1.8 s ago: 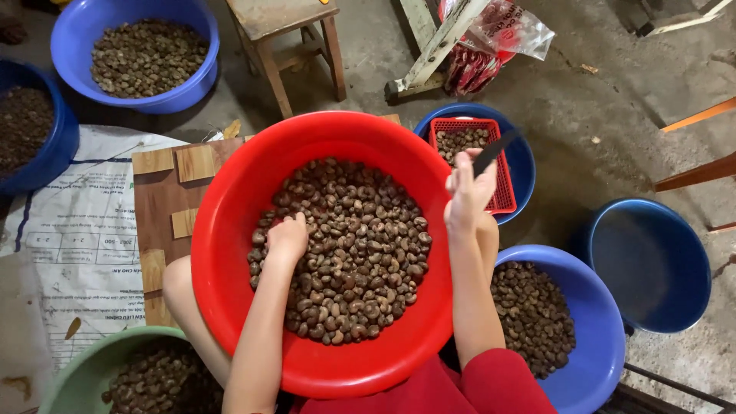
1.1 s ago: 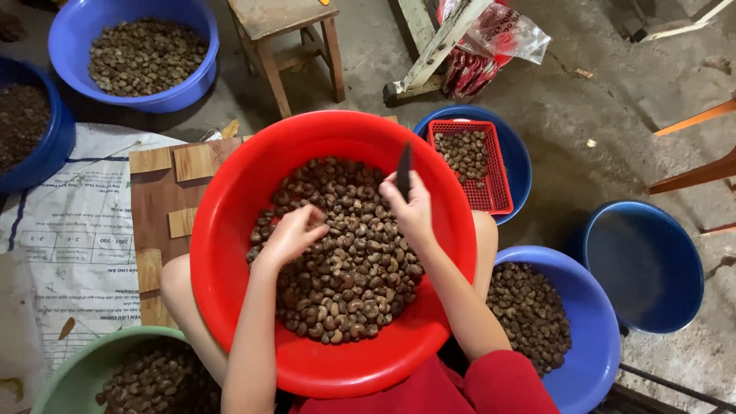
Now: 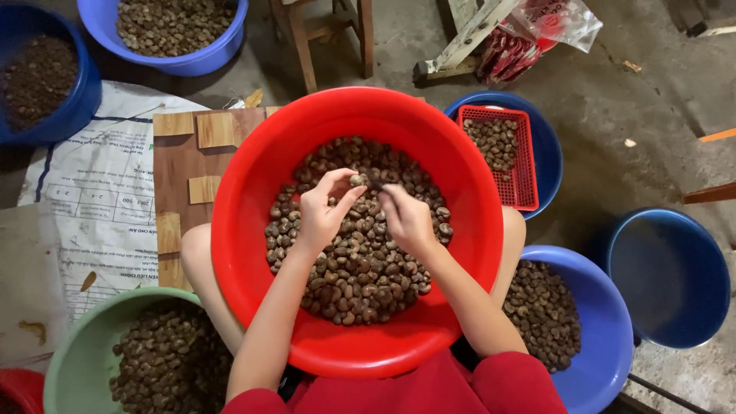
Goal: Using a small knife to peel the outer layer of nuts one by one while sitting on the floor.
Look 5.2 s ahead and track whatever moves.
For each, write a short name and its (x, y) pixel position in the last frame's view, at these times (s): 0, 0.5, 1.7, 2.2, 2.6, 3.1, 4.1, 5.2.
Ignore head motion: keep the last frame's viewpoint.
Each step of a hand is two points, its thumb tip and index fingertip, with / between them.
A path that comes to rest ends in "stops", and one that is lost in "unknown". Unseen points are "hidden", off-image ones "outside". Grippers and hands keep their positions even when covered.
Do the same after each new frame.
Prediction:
small dark-bladed knife: (381, 187) (387, 179) (394, 188) (397, 192) (390, 186) (396, 181) (461, 171) (417, 174)
brown cashew nut: (357, 181) (367, 193) (362, 186) (364, 192) (372, 205) (371, 194) hidden hidden
left hand: (363, 189)/(358, 174) (369, 200)/(367, 184) (360, 196)/(367, 190) (365, 201)/(369, 193) (378, 223)/(378, 206) (372, 202)/(377, 195) (385, 224)/(379, 207) (381, 242)/(388, 223)
right hand: (383, 194)/(380, 190) (388, 191)/(383, 194) (390, 193)/(388, 183) (394, 192)/(395, 192) (379, 202)/(381, 194) (382, 196)/(383, 192) (439, 165)/(456, 159) (406, 175)/(411, 174)

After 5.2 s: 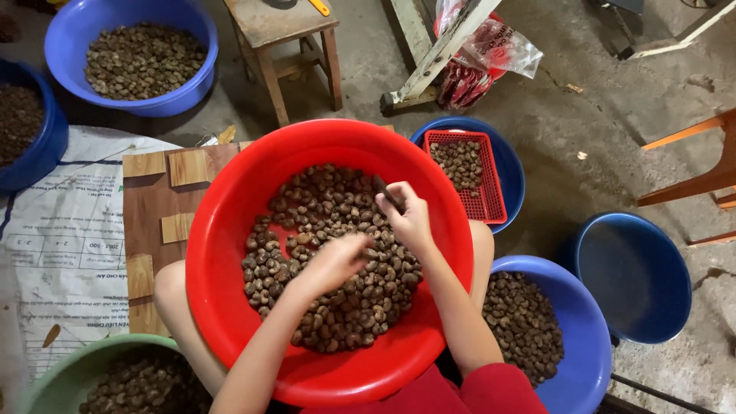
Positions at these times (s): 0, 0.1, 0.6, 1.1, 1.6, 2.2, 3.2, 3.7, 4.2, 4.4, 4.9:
small dark-bladed knife: (388, 195) (382, 194) (366, 200) (361, 211) (359, 203) (368, 208) (364, 207) (368, 199) (372, 204) (360, 212) (365, 197)
left hand: (359, 263)/(365, 244) (359, 243)/(359, 219) (345, 224)/(343, 209) (338, 220)/(331, 208) (352, 232)/(352, 221) (340, 222)/(355, 226) (332, 216)/(335, 215) (355, 230)/(346, 217) (344, 218)/(350, 214) (342, 219)/(344, 216) (356, 227)/(355, 218)
right hand: (378, 197)/(382, 196) (364, 205)/(368, 206) (353, 212)/(355, 215) (360, 214)/(360, 211) (354, 218)/(351, 216) (355, 222)/(353, 218) (363, 212)/(362, 212) (359, 216)/(354, 213) (360, 215)/(359, 217) (360, 216)/(361, 220) (355, 222)/(360, 207)

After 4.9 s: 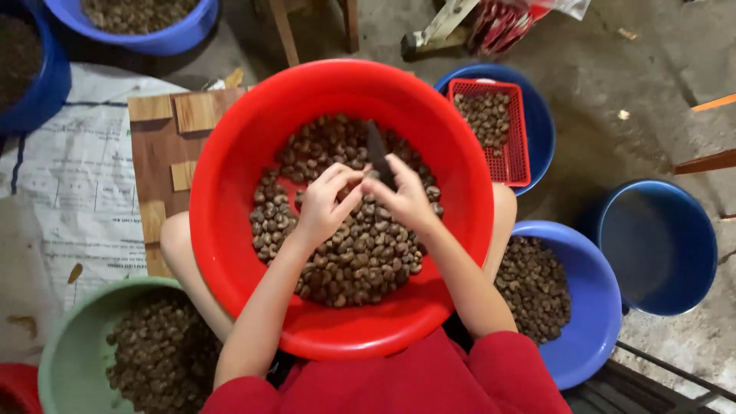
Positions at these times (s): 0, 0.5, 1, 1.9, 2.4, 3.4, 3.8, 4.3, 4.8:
small dark-bladed knife: (378, 155) (498, 121) (464, 115) (435, 119) (383, 145) (387, 160) (381, 164) (386, 158) (381, 168)
large red plastic basin of nuts: (342, 209) (330, 213) (349, 219) (346, 229) (341, 217) stops
brown cashew nut: hidden hidden hidden hidden (365, 169) (352, 160) (347, 159) (366, 181) (334, 165)
left hand: (367, 187)/(366, 177) (418, 270)/(424, 255) (355, 168)/(349, 156) (409, 190)/(404, 186) (373, 180)/(366, 160) (351, 171)/(353, 162) (347, 174)/(351, 164) (372, 193)/(370, 171) (343, 173)/(338, 164)
right hand: (367, 182)/(372, 166) (470, 116)/(500, 111) (449, 118)/(460, 112) (426, 129)/(435, 119) (371, 161)/(372, 162) (383, 164)/(388, 167) (376, 169)/(381, 171) (374, 172)/(372, 178) (376, 173)/(378, 171)

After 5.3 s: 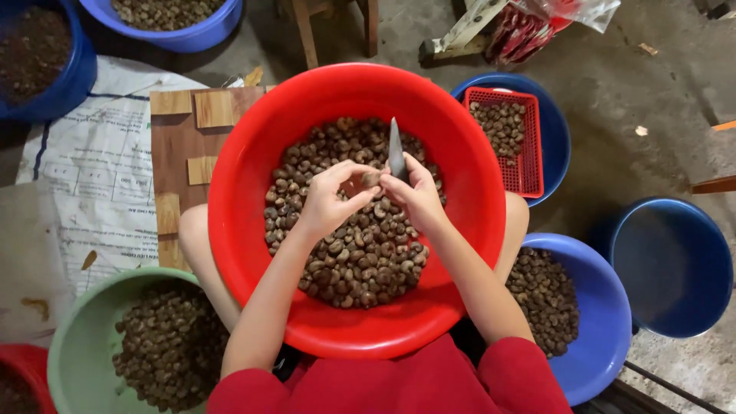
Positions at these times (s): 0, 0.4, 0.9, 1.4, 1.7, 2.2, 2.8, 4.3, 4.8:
small dark-bladed knife: (397, 153) (377, 159) (384, 155) (506, 137) (409, 159) (386, 162) (384, 161) (389, 152) (391, 153)
brown cashew nut: (371, 178) (353, 159) (377, 175) hidden hidden hidden hidden hidden hidden
left hand: (374, 187)/(376, 175) (354, 171)/(359, 171) (369, 184)/(373, 181) (351, 199)/(347, 193) (338, 199)/(337, 192) (348, 196)/(340, 187) (369, 186)/(366, 171) (372, 187)/(374, 170) (365, 176)/(377, 172)
right hand: (382, 176)/(384, 170) (378, 171)/(387, 172) (363, 178)/(370, 167) (470, 133)/(497, 134) (389, 163)/(404, 160) (373, 172)/(383, 166) (376, 173)/(378, 181) (386, 165)/(382, 174) (389, 165)/(384, 165)

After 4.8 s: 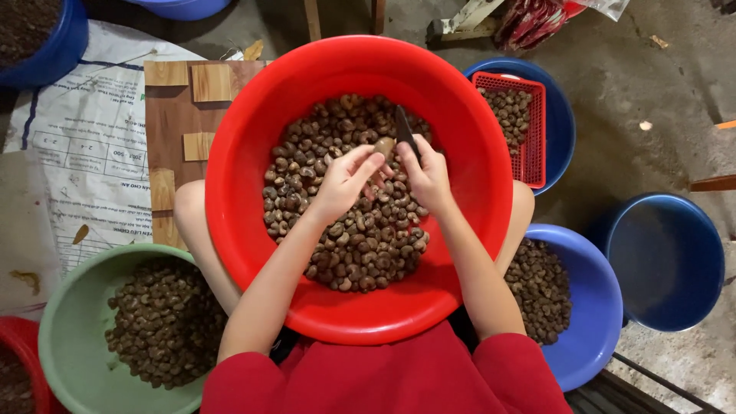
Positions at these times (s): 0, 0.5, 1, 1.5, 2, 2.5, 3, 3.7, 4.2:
small dark-bladed knife: (405, 135) (400, 138) (399, 140) (397, 137) (407, 144) (568, 124) (498, 108) (472, 120) (437, 130)
brown cashew nut: (384, 146) (371, 140) (387, 173) (376, 147) (383, 156) (527, 109) hidden hidden hidden
left hand: (376, 158)/(389, 154) (367, 151)/(370, 136) (384, 180)/(385, 159) (377, 159)/(385, 150) (378, 163)/(378, 163) (358, 172)/(342, 145) (425, 244)/(421, 234) (317, 181)/(321, 176) (323, 176)/(321, 178)
right hand: (402, 147)/(396, 146) (402, 152)/(409, 155) (393, 154)/(395, 165) (395, 153)/(390, 153) (404, 148)/(411, 157) (531, 107)/(553, 109) (481, 111)/(486, 120) (461, 122)/(465, 133) (427, 137)/(433, 144)

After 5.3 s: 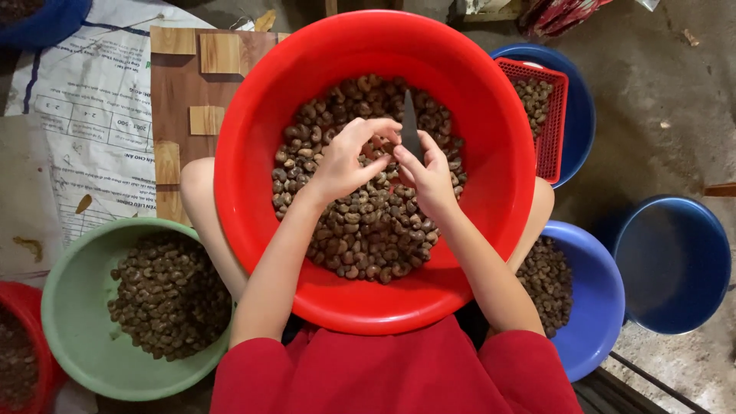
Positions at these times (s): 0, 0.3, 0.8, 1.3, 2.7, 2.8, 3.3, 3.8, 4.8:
pale tan cashew nut: (391, 140) (400, 129) (381, 125) (388, 121) (382, 125) (379, 118) (389, 128) (389, 136) (393, 133)
left hand: (390, 155)/(398, 125) (393, 144)/(401, 132) (381, 138)/(391, 134) (379, 132)/(395, 135) (383, 130)/(384, 118) (380, 129)/(380, 117) (386, 138)/(386, 123) (396, 143)/(399, 143) (398, 144)/(393, 157)
right hand: (399, 148)/(399, 138) (401, 147)/(411, 131) (412, 143)/(414, 136) (422, 139)/(426, 135) (408, 145)/(412, 151) (410, 143)/(419, 153) (414, 141)/(420, 153) (411, 140)/(403, 143) (416, 137)/(423, 151)

